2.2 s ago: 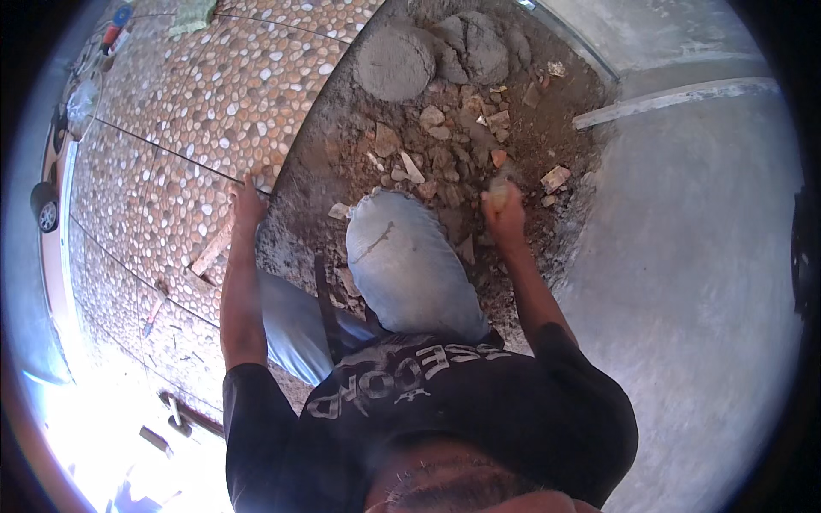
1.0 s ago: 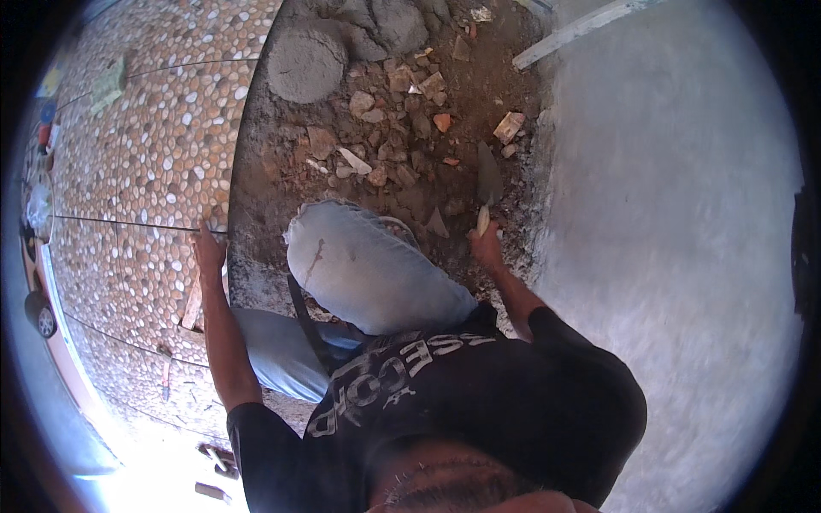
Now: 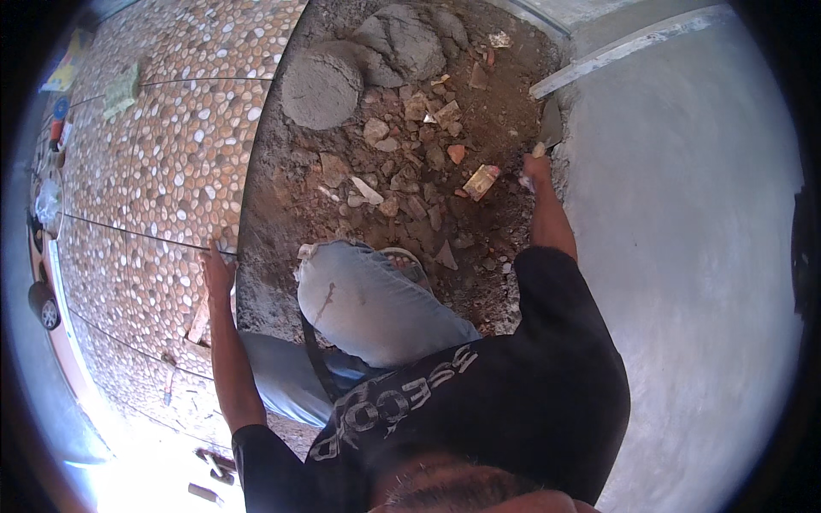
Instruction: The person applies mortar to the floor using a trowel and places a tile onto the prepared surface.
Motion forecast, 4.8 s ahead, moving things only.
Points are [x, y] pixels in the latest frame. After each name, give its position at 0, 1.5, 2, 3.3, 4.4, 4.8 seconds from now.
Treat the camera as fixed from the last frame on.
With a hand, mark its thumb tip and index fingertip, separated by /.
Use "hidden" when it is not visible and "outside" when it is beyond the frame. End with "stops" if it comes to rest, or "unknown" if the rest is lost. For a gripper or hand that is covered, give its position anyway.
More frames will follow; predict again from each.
steel trowel with wooden handle: [549, 130] [512, 168] [492, 199] [504, 234] [495, 287] [485, 280]
tan rectangular tile fragment: [481, 182] [481, 182] [453, 207] [449, 216] stops
right hand: [522, 155]/[528, 160] [499, 209]/[512, 203] [497, 242]/[507, 228] [491, 285]/[507, 274] [468, 313]/[487, 306] [449, 301]/[456, 299]

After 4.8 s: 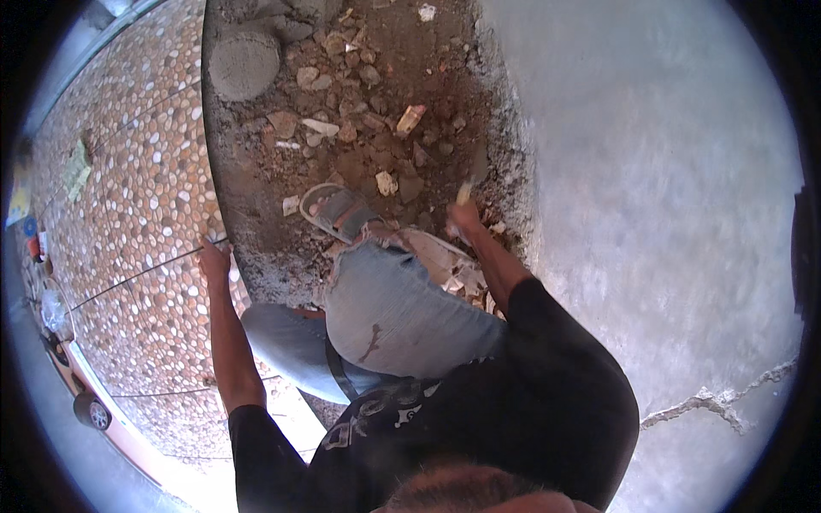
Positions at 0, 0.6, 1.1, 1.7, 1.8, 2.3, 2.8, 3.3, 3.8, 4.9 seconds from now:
steel trowel with wooden handle: [475, 172] [499, 181] [474, 136] [437, 130] [441, 128] [446, 100] [447, 35] [352, 71] [282, 93] outside
tan rectangular tile fragment: [410, 121] [410, 121] [410, 121] [400, 117] [390, 117] [390, 117] hidden hidden hidden hidden
left hand: [228, 247]/[202, 238] [231, 249]/[204, 238] [231, 248]/[201, 238] [238, 244]/[207, 235] [234, 246]/[202, 238] [237, 245]/[205, 236] [232, 240]/[206, 232] [237, 264]/[208, 251] [238, 247]/[202, 250] [232, 228]/[192, 233]
right hand: [449, 204]/[456, 202] [484, 221]/[500, 211] [447, 179]/[460, 178] [437, 181]/[451, 172] [442, 181]/[458, 170] [437, 145]/[453, 134] [458, 88]/[473, 85] [393, 92]/[399, 84] [326, 79]/[315, 79] outside

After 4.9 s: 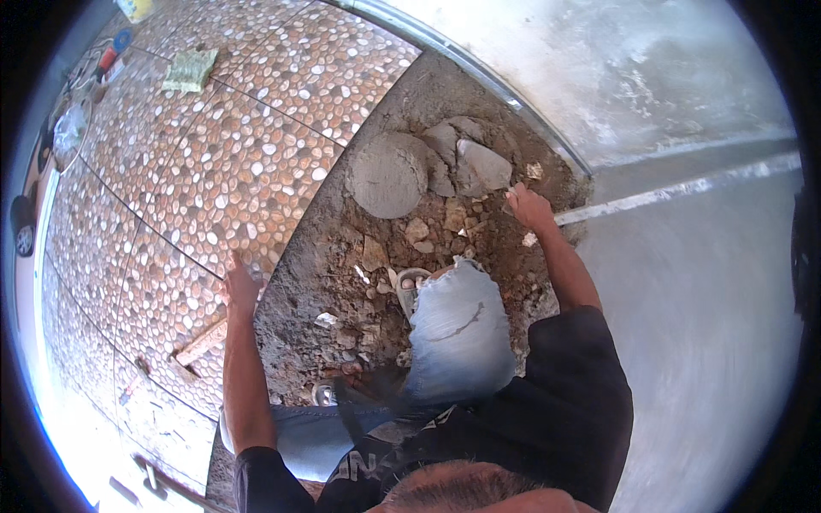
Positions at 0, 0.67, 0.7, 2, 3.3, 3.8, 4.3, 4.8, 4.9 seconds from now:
steel trowel with wooden handle: [488, 168] [515, 137] [507, 136] [445, 121] [424, 217] [415, 204] [462, 209] [503, 200] [515, 219]
right hand: [513, 195]/[524, 194] [527, 147]/[536, 156] [525, 147]/[533, 160] [477, 133]/[485, 129] [450, 240]/[447, 251] [438, 240]/[431, 248] [470, 237]/[462, 248] [512, 231]/[521, 231] [522, 242]/[528, 243]

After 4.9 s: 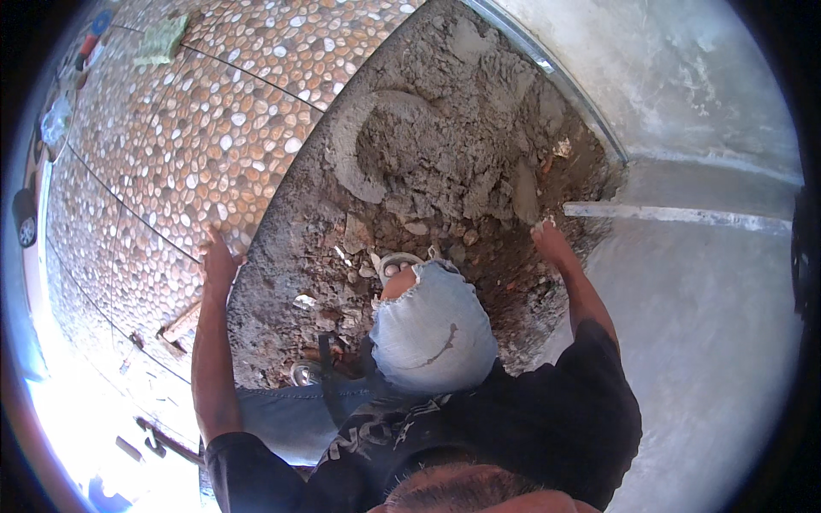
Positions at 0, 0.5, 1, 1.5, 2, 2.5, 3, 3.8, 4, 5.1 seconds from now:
steel trowel with wooden handle: [527, 199] [495, 233] [539, 138] [386, 192] [404, 150] [439, 111] [438, 90] [423, 70] [459, 47] [405, 94]
right hand: [532, 227]/[540, 228] [509, 265]/[519, 263] [541, 167]/[553, 163] [417, 224]/[421, 227] [433, 165]/[438, 177] [470, 139]/[462, 157] [477, 115]/[487, 107] [457, 92]/[467, 84] [470, 68]/[479, 67] [450, 108]/[459, 101]

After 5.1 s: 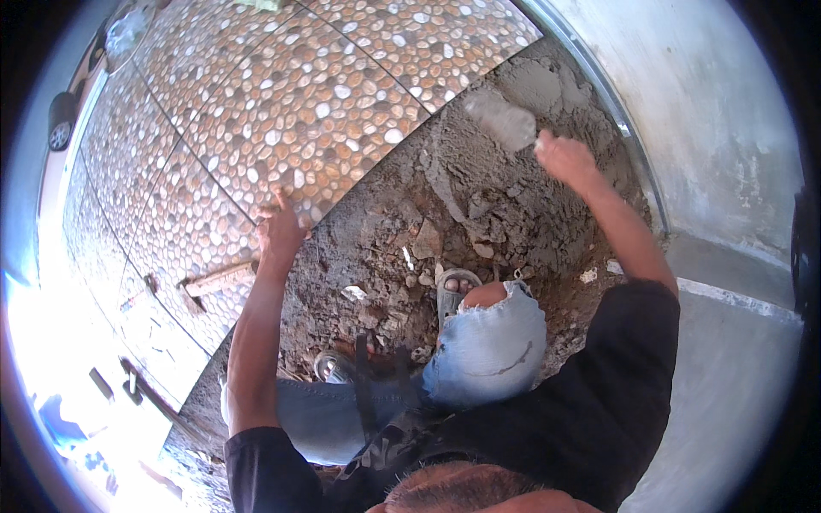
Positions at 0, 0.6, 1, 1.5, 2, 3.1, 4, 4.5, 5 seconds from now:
steel trowel with wooden handle: [507, 122] [557, 80] [497, 111] [582, 104] [554, 73] [524, 93] [468, 200] [484, 147] [464, 164]
right hand: [545, 148]/[553, 144] [559, 99]/[564, 107] [531, 145]/[542, 140] [587, 110]/[585, 124] [560, 83]/[565, 99] [532, 108]/[539, 118] [524, 217]/[527, 208] [529, 159]/[533, 154] [505, 182]/[514, 174]

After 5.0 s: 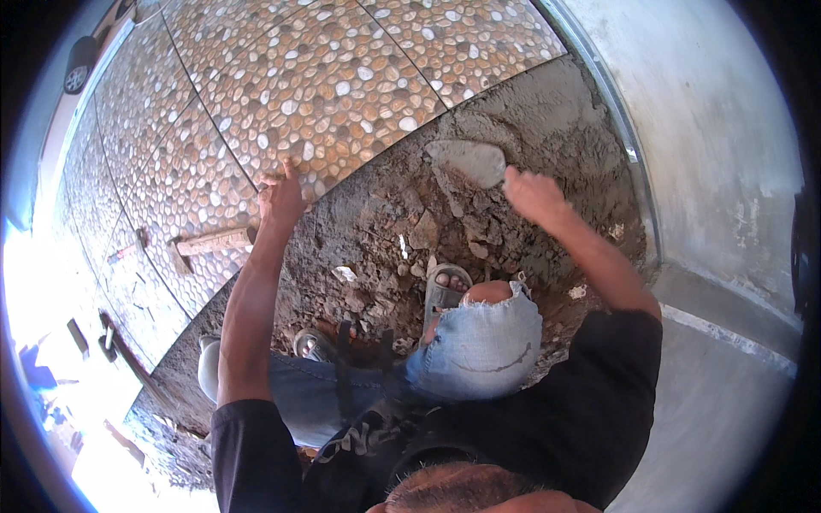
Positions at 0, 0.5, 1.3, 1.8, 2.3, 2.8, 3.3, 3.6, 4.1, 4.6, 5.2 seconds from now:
steel trowel with wooden handle: [475, 163] [521, 135] [523, 123] [527, 120] [479, 154] [541, 117] [559, 107] [572, 104] [570, 107] [586, 108] [569, 83]
right hand: [512, 186]/[522, 180] [550, 157]/[559, 155] [549, 148]/[556, 144] [532, 138]/[533, 155] [491, 179]/[498, 194] [566, 141]/[570, 139] [577, 135]/[581, 137] [590, 129]/[596, 130] [587, 132]/[592, 139] [591, 129]/[595, 135] [566, 94]/[563, 101]

